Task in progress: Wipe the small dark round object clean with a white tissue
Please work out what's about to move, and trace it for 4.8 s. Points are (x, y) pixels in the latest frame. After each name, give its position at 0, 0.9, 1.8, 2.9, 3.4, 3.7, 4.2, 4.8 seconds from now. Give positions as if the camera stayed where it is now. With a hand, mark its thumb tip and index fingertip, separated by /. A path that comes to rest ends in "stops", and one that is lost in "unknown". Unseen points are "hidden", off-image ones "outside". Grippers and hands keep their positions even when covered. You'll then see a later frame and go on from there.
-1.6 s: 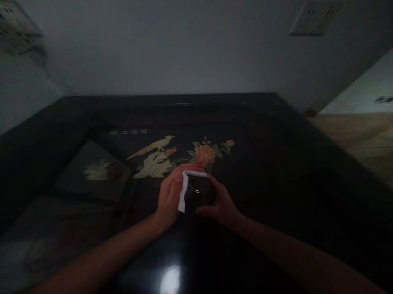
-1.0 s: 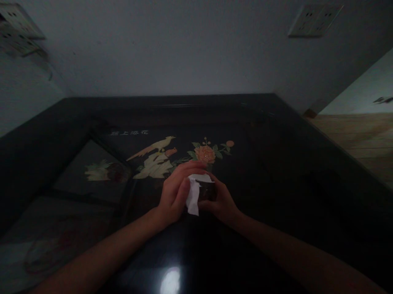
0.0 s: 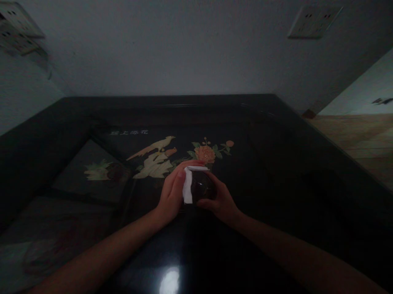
small dark round glass jar: (203, 187) (200, 186) (201, 187) (198, 189) (204, 195) (209, 195) (196, 186) (206, 192)
white tissue: (189, 180) (185, 173) (187, 180) (183, 175) (193, 192) (203, 194) (182, 170) (195, 190)
left hand: (184, 169)/(201, 168) (182, 167)/(195, 167) (183, 168)/(200, 170) (183, 168)/(199, 170) (186, 182)/(204, 177) (198, 187)/(211, 180) (184, 167)/(192, 167) (190, 178)/(205, 178)
right hand: (195, 204)/(195, 174) (195, 205)/(196, 173) (193, 208)/(195, 174) (194, 212)/(195, 173) (192, 210)/(193, 176) (192, 201)/(194, 175) (197, 205)/(194, 172) (194, 204)/(195, 174)

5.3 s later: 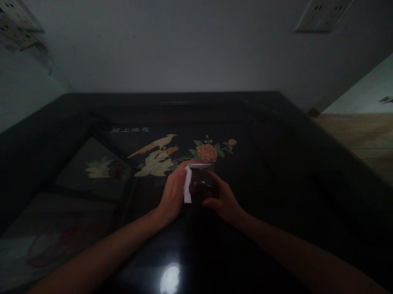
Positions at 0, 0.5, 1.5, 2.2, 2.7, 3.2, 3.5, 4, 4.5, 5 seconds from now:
white tissue: (189, 178) (189, 177) (186, 165) (203, 185) (191, 175) (197, 184) (187, 167) (207, 190) (188, 168) (197, 186)
left hand: (185, 166)/(201, 166) (185, 167)/(200, 165) (191, 164)/(196, 166) (196, 182)/(209, 166) (187, 166)/(200, 161) (194, 172)/(209, 171) (190, 165)/(197, 164) (205, 183)/(218, 175) (188, 164)/(196, 164) (192, 176)/(208, 172)
right hand: (200, 204)/(197, 172) (199, 203)/(197, 172) (199, 204)/(197, 170) (197, 192)/(199, 171) (199, 199)/(198, 171) (197, 199)/(198, 173) (200, 202)/(198, 171) (194, 199)/(199, 180) (199, 206)/(197, 171) (196, 200)/(198, 173)

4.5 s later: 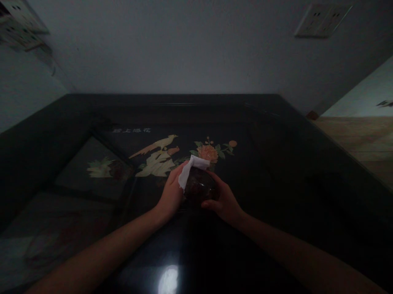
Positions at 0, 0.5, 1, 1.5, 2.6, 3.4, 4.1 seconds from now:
small dark round glass jar: (201, 186) (209, 189) (207, 191) (203, 188) (198, 186) (197, 187) (204, 189)
white tissue: (189, 168) (198, 186) (195, 186) (190, 175) (183, 169) (182, 168) (190, 178)
left hand: (189, 165)/(197, 165) (194, 176)/(209, 173) (190, 178)/(208, 171) (188, 167)/(202, 169) (187, 169)/(193, 168) (186, 167)/(192, 165) (185, 172)/(204, 169)
right hand: (200, 206)/(198, 172) (197, 200)/(199, 174) (200, 208)/(198, 174) (201, 205)/(199, 172) (194, 213)/(198, 169) (188, 213)/(202, 169) (193, 215)/(203, 173)

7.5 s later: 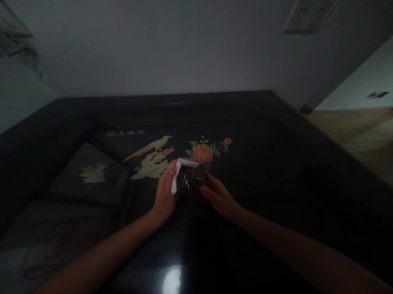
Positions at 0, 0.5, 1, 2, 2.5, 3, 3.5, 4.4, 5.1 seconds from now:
small dark round glass jar: (192, 181) (205, 186) (191, 186) (195, 182) (207, 187) (193, 182) (206, 183) (208, 185) (196, 184)
white tissue: (179, 170) (192, 189) (181, 167) (181, 168) (197, 191) (179, 168) (196, 187) (198, 187) (186, 168)
left hand: (180, 168)/(185, 164) (194, 185)/(200, 176) (185, 164)/(192, 163) (180, 167)/(189, 165) (191, 186)/(204, 178) (180, 165)/(190, 165) (191, 183)/(205, 176) (192, 184)/(206, 178) (187, 164)/(190, 168)
right hand: (200, 188)/(188, 174) (196, 203)/(192, 169) (194, 205)/(194, 171) (199, 192)/(197, 173) (195, 191)/(196, 175) (197, 196)/(197, 173) (194, 190)/(199, 174) (194, 191)/(199, 176) (193, 198)/(199, 175)

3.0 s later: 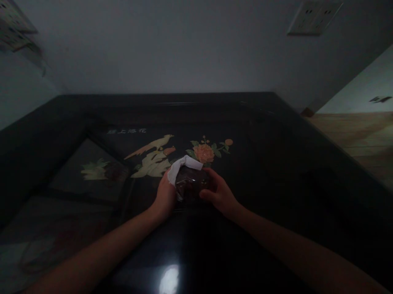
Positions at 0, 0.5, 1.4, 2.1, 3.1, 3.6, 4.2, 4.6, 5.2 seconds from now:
small dark round glass jar: (193, 182) (206, 184) (208, 186) (196, 184) (197, 183) (205, 185) (195, 182) (198, 185) (207, 187)
white tissue: (179, 167) (196, 188) (198, 188) (186, 168) (186, 167) (194, 183) (182, 166) (186, 171) (197, 185)
left hand: (180, 165)/(190, 165) (192, 183)/(205, 177) (192, 184)/(206, 179) (188, 164)/(191, 168) (183, 165)/(190, 165) (188, 174)/(203, 174) (182, 164)/(188, 162) (183, 167)/(194, 167) (191, 187)/(203, 176)

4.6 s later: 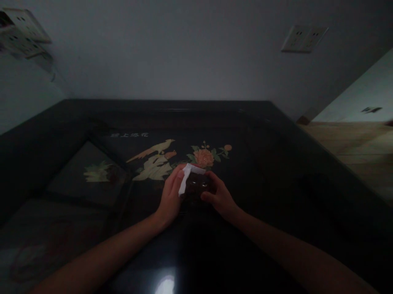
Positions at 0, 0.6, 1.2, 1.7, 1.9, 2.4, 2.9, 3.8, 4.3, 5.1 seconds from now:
small dark round glass jar: (198, 187) (207, 189) (195, 186) (195, 188) (196, 187) (205, 186) (194, 188) (195, 187) (204, 184) (199, 184)
white tissue: (187, 174) (198, 187) (182, 170) (183, 171) (184, 172) (195, 180) (181, 171) (185, 169) (195, 174) (189, 169)
left hand: (185, 169)/(195, 170) (192, 188)/(203, 178) (183, 169)/(190, 165) (185, 171)/(193, 170) (184, 171)/(192, 170) (192, 173)/(202, 172) (183, 171)/(189, 168) (186, 166)/(196, 170) (191, 170)/(199, 170) (188, 167)/(195, 168)

